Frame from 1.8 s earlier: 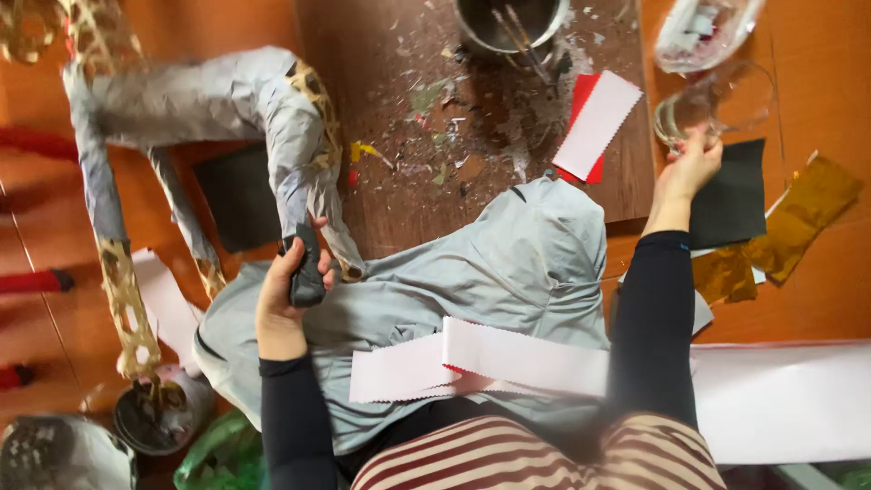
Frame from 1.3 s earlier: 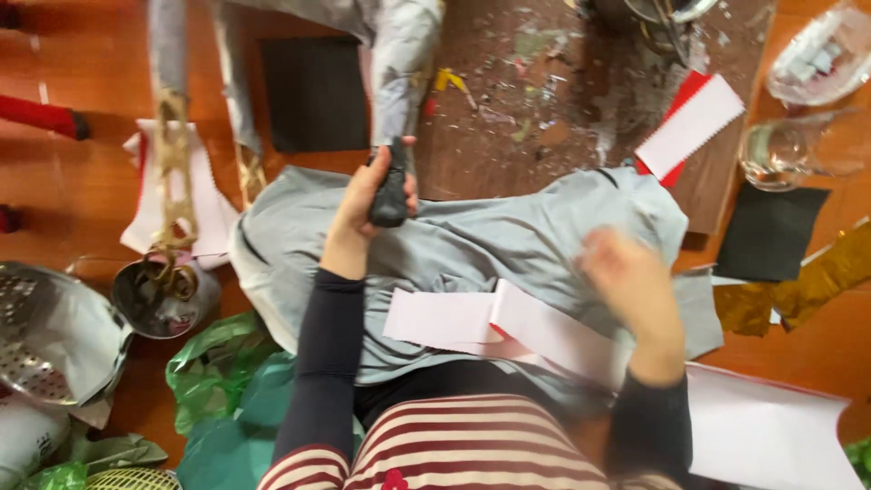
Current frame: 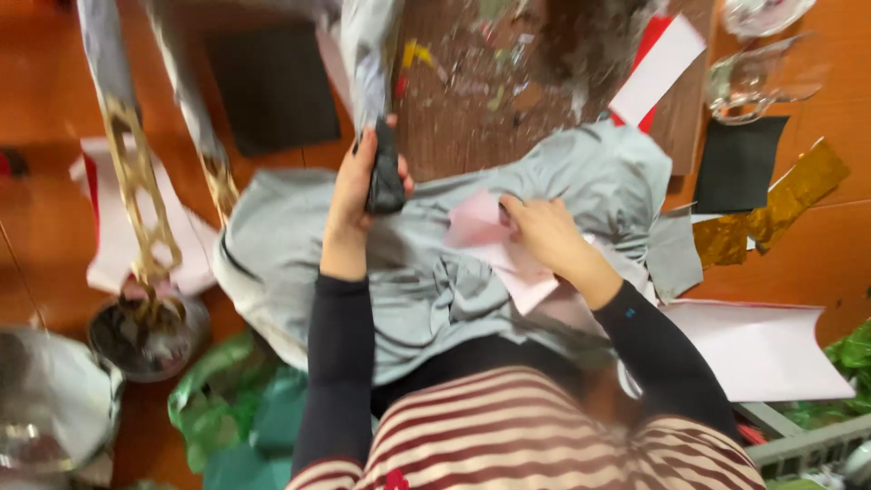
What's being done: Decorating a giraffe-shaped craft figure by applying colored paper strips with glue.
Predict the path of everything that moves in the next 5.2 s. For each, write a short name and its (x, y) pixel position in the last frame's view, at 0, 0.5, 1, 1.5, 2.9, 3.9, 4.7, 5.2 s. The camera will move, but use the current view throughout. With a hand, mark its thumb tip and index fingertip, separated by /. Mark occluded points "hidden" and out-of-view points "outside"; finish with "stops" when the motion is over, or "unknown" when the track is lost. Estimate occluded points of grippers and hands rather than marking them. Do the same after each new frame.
paper-covered bamboo giraffe figure: (279, 11) outside outside outside (264, 6) (279, 12) stops
long red paper strip with white back: (524, 259) (645, 33) (674, 45) (663, 43) (489, 120) (502, 122) stops
left hand: (364, 130)/(392, 119) (366, 123)/(395, 115) (368, 122)/(397, 117) (369, 113)/(394, 108) (366, 167)/(373, 155) (428, 200)/(367, 146) (422, 185)/(395, 152) (420, 181)/(405, 170)
right hand: (513, 236)/(506, 213) outside outside outside (441, 179)/(419, 202) (447, 163)/(439, 155) (460, 175)/(453, 174) (457, 164)/(447, 161)

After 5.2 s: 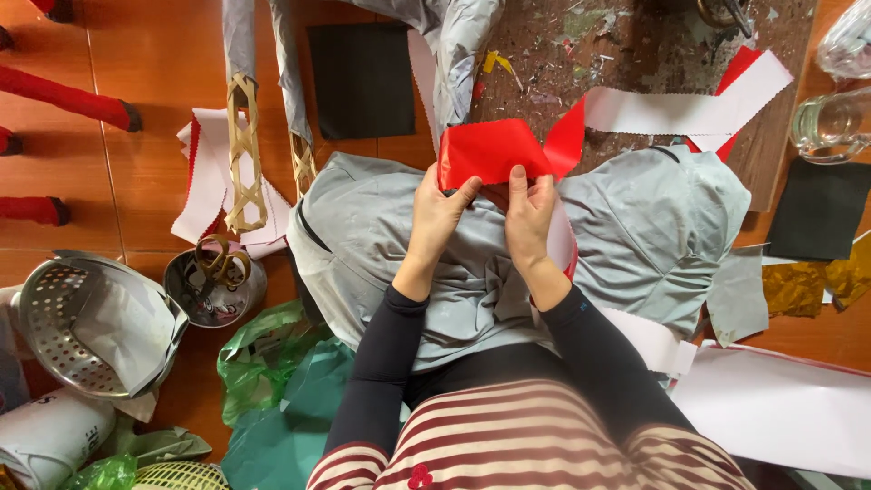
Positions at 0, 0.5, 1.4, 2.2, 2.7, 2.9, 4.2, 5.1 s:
paper-covered bamboo giraffe figure: (374, 8) outside outside outside outside outside outside outside
long red paper strip with white back: (572, 125) (568, 108) (438, 147) (537, 113) (536, 110) (509, 119) (501, 108) (519, 82)
left hand: (479, 177)/(465, 166) (476, 174)/(466, 166) (377, 144)/(299, 131) (440, 136)/(417, 114) (447, 143)/(421, 117) (448, 144)/(421, 112) (439, 118)/(404, 86) (447, 80)/(402, 20)
right hand: (518, 165)/(508, 162) (476, 174)/(485, 142) (456, 130)/(435, 129) (461, 134)/(454, 142) (445, 119)/(435, 123) (420, 109)/(415, 123) (441, 89)/(431, 94) (481, 88)/(473, 85)

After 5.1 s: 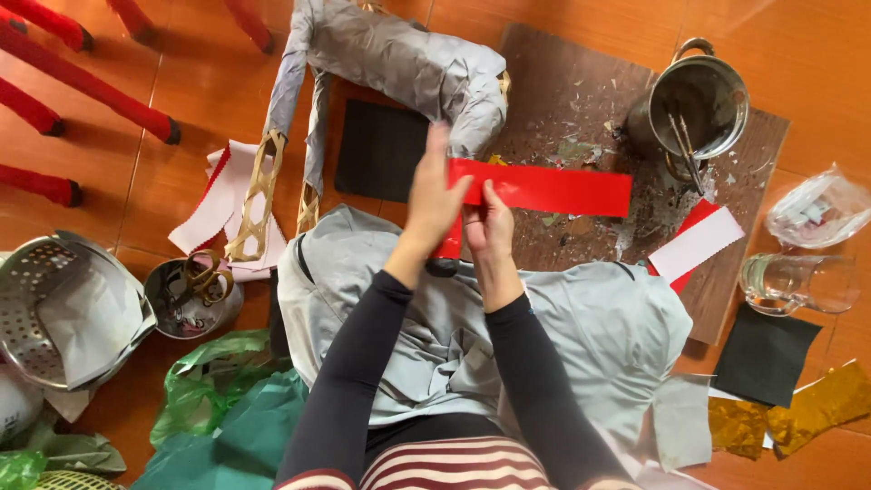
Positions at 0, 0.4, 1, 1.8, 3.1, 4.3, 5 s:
paper-covered bamboo giraffe figure: (397, 63) (380, 63) (392, 58) (383, 62) (338, 57) stops
long red paper strip with white back: (524, 188) (478, 188) (444, 179) (460, 158) (398, 176) stops
left hand: (465, 174)/(440, 123) (463, 189)/(451, 170) (472, 187)/(436, 134) (459, 197)/(424, 148) (420, 395)/(469, 345) outside outside
right hand: (491, 184)/(485, 180) (537, 206)/(538, 210) (476, 136)/(434, 138) (494, 135)/(494, 126) (489, 151)/(515, 99) (527, 197)/(522, 184) (524, 194)/(519, 181)

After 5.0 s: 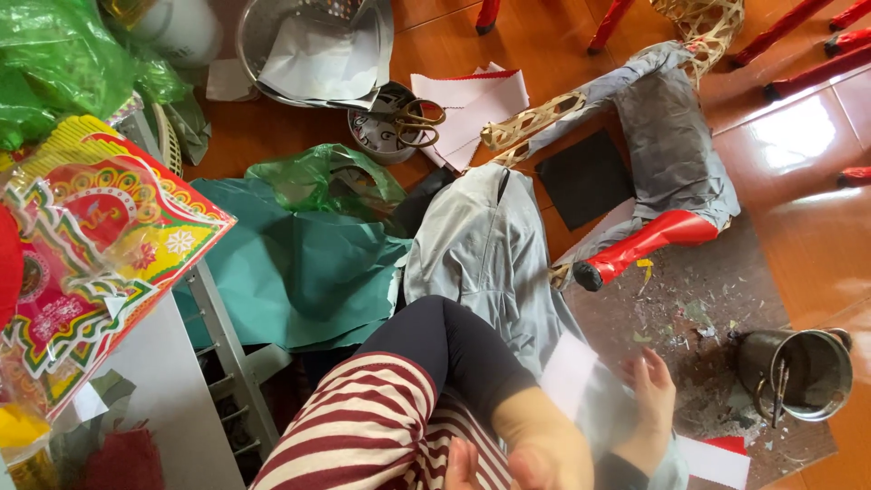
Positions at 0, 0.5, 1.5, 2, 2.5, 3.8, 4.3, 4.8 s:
paper-covered bamboo giraffe figure: (670, 142) (670, 142) (670, 142) (721, 160) (729, 206) (740, 192) stops
black paper square: (585, 180) (585, 180) (585, 180) (585, 180) (585, 180) (562, 166) (554, 264) (503, 314)
left hand: (476, 417)/outside (501, 410)/outside (486, 166)/(482, 140) (580, 184)/(584, 165) (622, 213)/(622, 192) (544, 177)/(543, 128) (526, 252)/(545, 167) (507, 294)/(550, 246)
right hand: (641, 359)/(642, 346) (645, 363)/(648, 352) (634, 321)/(627, 303) (728, 316)/(735, 305) (562, 262)/(554, 255) (511, 304)/(515, 260) outside (540, 319)/(543, 313)

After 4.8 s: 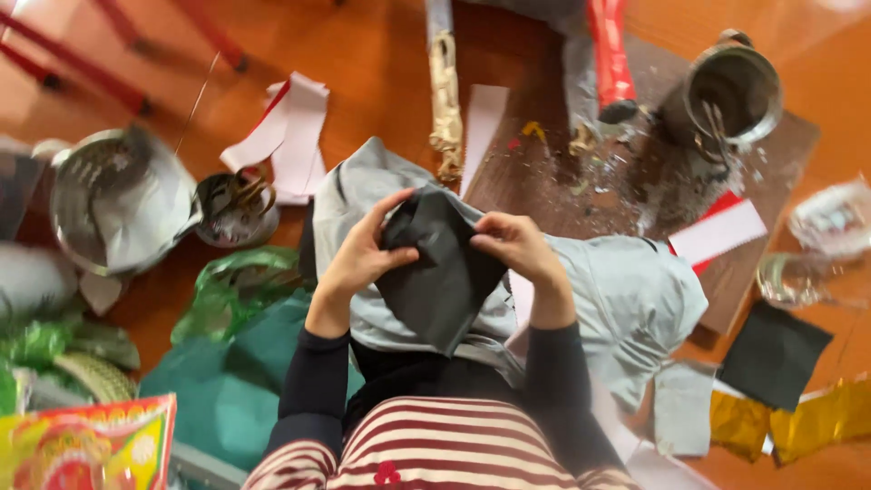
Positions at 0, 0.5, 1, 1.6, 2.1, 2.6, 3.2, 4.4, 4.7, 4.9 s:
paper-covered bamboo giraffe figure: (524, 11) (524, 11) (524, 11) (524, 11) (524, 11) outside (541, 35) (541, 79) (542, 85) (542, 92)
black paper square: (438, 269) (424, 236) (501, 194) (512, 206) (495, 201) (485, 197) (456, 206) (435, 171) (437, 174) (442, 175)
black paper square: hidden (389, 262) (268, 257) (286, 267) stops
left hand: (419, 259)/(414, 193) (371, 219)/(368, 197) (229, 266)/(218, 265) (464, 232)/(453, 250) (468, 191)/(478, 194) (455, 186)/(465, 179) (421, 195)/(435, 183) (446, 200)/(435, 178) (451, 182)/(439, 170) (449, 163)/(423, 153)
right hand: (473, 241)/(473, 235) (479, 211)/(473, 206) (544, 193)/(541, 189) (555, 194)/(548, 184) (527, 202)/(524, 199) (640, 106)/(631, 104) (543, 188)/(552, 173) (464, 167)/(472, 162) (462, 159)/(471, 158) (462, 158)/(471, 159)

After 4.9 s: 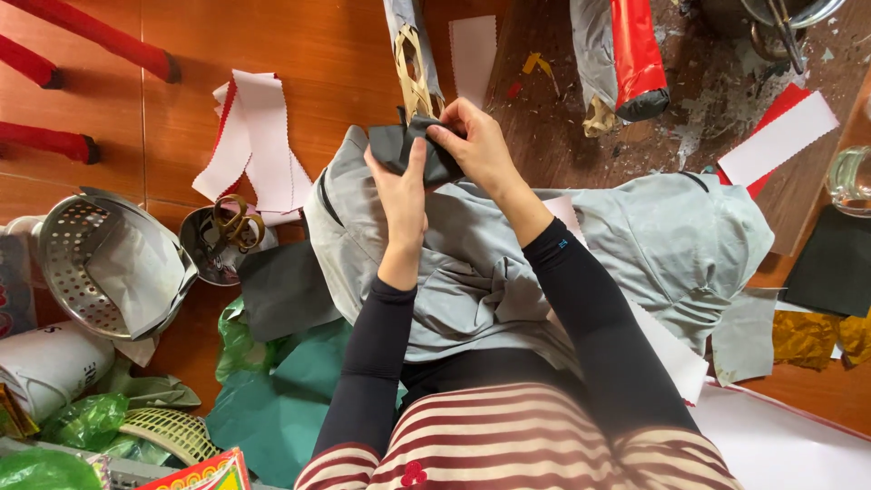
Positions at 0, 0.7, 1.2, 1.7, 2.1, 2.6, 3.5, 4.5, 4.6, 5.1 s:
paper-covered bamboo giraffe figure: (510, 14) (506, 20) (504, 14) (507, 21) (499, 62) (489, 6) outside outside outside outside
long red paper strip with white back: (563, 220) (563, 220) (563, 220) (563, 220) (563, 220) (568, 266) (734, 183) (591, 133) (569, 121) (544, 125)
black paper square: (414, 154) (445, 163) (434, 156) (433, 163) (434, 163) (431, 154) (435, 150) (436, 167) stops
left hand: (417, 142)/(386, 131) (450, 139)/(431, 117) (447, 132)/(439, 122) (444, 130)/(440, 120) (443, 130)/(440, 134) (438, 124)/(427, 118) (441, 124)/(434, 107) (359, 136)/(384, 132) (402, 138)/(400, 143) (404, 147)/(407, 154)
right hand: (431, 129)/(442, 126) (513, 140)/(508, 142) (449, 147)/(452, 142) (449, 141)/(437, 127) (558, 207)/(567, 203) (584, 239)/(589, 232) outside (442, 148)/(417, 134) (440, 156)/(413, 143) (478, 144)/(462, 162)

